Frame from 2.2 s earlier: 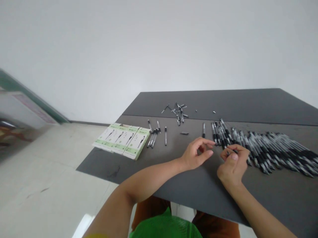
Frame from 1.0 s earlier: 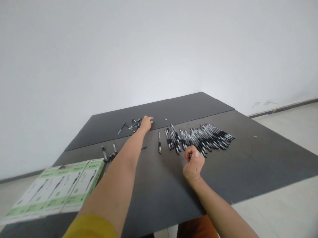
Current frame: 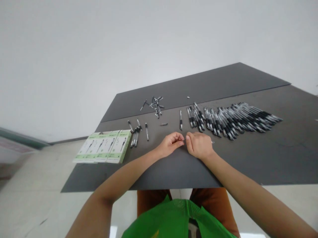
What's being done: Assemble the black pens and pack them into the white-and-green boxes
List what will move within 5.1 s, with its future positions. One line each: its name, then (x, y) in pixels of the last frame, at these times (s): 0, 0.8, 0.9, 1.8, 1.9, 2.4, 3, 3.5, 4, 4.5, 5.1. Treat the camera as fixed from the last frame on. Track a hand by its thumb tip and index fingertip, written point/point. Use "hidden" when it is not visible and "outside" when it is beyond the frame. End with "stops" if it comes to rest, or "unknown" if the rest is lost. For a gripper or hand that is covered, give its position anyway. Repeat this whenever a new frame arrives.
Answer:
black gel pen with clear barrel: (199, 141) (198, 142) (197, 141) (193, 143) (193, 144) (195, 141) (195, 140) (198, 142) (197, 143) (198, 143) (185, 130)
small silver pen tip: (183, 140) (181, 141) (180, 141) (176, 142) (176, 141) (178, 139) hidden hidden hidden hidden hidden
left hand: (185, 142)/(184, 139) (181, 143)/(181, 140) (181, 143)/(180, 135) (183, 147)/(180, 126) (180, 143)/(182, 131) (180, 141)/(178, 132) (179, 142)/(181, 141) (182, 143)/(182, 141) (184, 147)/(180, 145) (181, 145)/(180, 145) (174, 137)/(177, 144)
right hand: (186, 135)/(189, 139) (184, 139)/(188, 142) (183, 138)/(187, 141) (185, 138)/(184, 128) (186, 137)/(185, 127) (186, 136)/(185, 130) (185, 137)/(185, 133) (185, 136)/(187, 130) (186, 139)/(187, 140) (187, 138)/(187, 139) (203, 133)/(206, 124)

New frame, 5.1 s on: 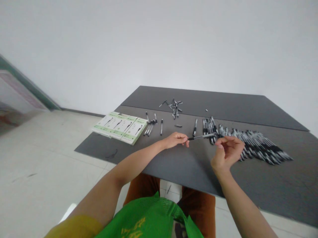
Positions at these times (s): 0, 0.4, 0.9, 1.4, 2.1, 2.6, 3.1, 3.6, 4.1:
black gel pen with clear barrel: (201, 137) (194, 150) (217, 144) (223, 143) (218, 139) (213, 140) (208, 142) stops
small silver pen tip: hidden hidden (202, 143) (201, 139) (200, 136) (196, 137) (191, 143) (191, 144) hidden
left hand: (189, 140)/(188, 147) (189, 159)/(189, 159) (175, 119)/(177, 120) (171, 115)/(173, 115) (179, 118)/(178, 117) (192, 140)/(191, 141) (191, 145)/(190, 144) stops
right hand: (219, 144)/(224, 137) (188, 147)/(190, 151) (207, 136)/(207, 142) (212, 132)/(216, 135) (207, 132)/(210, 134) (209, 132)/(206, 138) (201, 135)/(202, 140) (198, 136)/(201, 141) (198, 137)/(203, 141)

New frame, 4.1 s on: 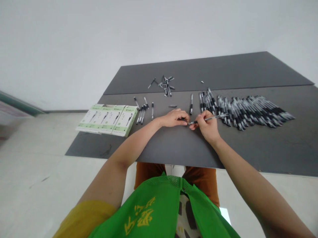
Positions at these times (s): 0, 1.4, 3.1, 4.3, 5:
black gel pen with clear barrel: (207, 119) (201, 127) hidden hidden hidden
left hand: (191, 126)/(188, 125) (186, 131)/(184, 128) (174, 107)/(179, 105) (173, 109)/(175, 105) (174, 108)/(174, 105)
right hand: (196, 115)/(202, 119) (188, 124)/(193, 129) (201, 100)/(205, 100) (171, 82)/(175, 84) (166, 78)/(170, 81)

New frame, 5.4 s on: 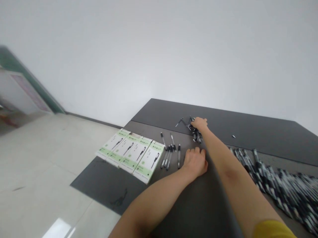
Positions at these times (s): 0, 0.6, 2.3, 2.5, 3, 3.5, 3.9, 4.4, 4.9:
thin black ink refill: hidden (210, 127) hidden (261, 190) (287, 197) (238, 177) (247, 179) stops
clear pen barrel with black grip: (179, 156) (179, 156) hidden hidden (192, 153) (217, 176) (221, 183) (223, 189) (222, 189)
left hand: (206, 160)/(203, 154) (203, 153)/(195, 139) (182, 152)/(178, 149) (181, 150)/(178, 148) (194, 156)/(193, 154) (227, 181)/(227, 169) (237, 193)/(239, 182) (237, 198)/(243, 189) (234, 198)/(241, 189)
right hand: (192, 123)/(195, 122) (212, 126)/(216, 132) unknown

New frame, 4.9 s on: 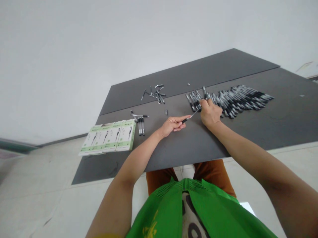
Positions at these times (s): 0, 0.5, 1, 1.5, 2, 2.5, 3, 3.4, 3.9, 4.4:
thin black ink refill: (197, 110) (199, 109) (200, 110) (200, 112) (200, 112) (181, 100) (195, 113) (194, 116) (200, 117) (189, 111)
clear pen barrel with black grip: (179, 124) (180, 125) (181, 127) (182, 126) (181, 124) (172, 119) (182, 119) (182, 123) (181, 124) (181, 119)
left hand: (184, 123)/(190, 116) (185, 125)/(192, 119) (184, 127)/(192, 121) (187, 127)/(195, 121) (186, 122)/(193, 116) (181, 113)/(181, 120) (188, 119)/(190, 125) (189, 122)/(187, 129) (187, 123)/(188, 131) (183, 118)/(183, 125)
right hand: (202, 105)/(199, 104) (203, 105)/(200, 105) (203, 106)/(198, 104) (202, 104)/(198, 103) (204, 105)/(199, 102) (199, 106)/(202, 97) (198, 105)/(194, 113) (199, 107)/(193, 115) (196, 115)/(193, 118) (184, 120)/(180, 114)

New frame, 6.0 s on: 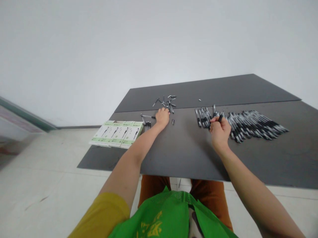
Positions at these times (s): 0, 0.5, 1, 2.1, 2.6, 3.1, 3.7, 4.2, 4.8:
clear pen barrel with black grip: (212, 126) (214, 125) (198, 131) (198, 136) (197, 136) (196, 136) (196, 137) (201, 138) (200, 137)
small silver pen tip: hidden hidden (183, 125) (187, 132) (186, 133) (185, 133) (185, 135) (190, 136) (190, 134)
left hand: (169, 114)/(168, 112) (165, 118)/(167, 118) (182, 122)/(183, 125) (188, 132)/(186, 132) (186, 133)/(188, 133) (184, 134)/(187, 135) (185, 134)/(185, 135) (189, 135)/(189, 135) (189, 135)/(188, 133)

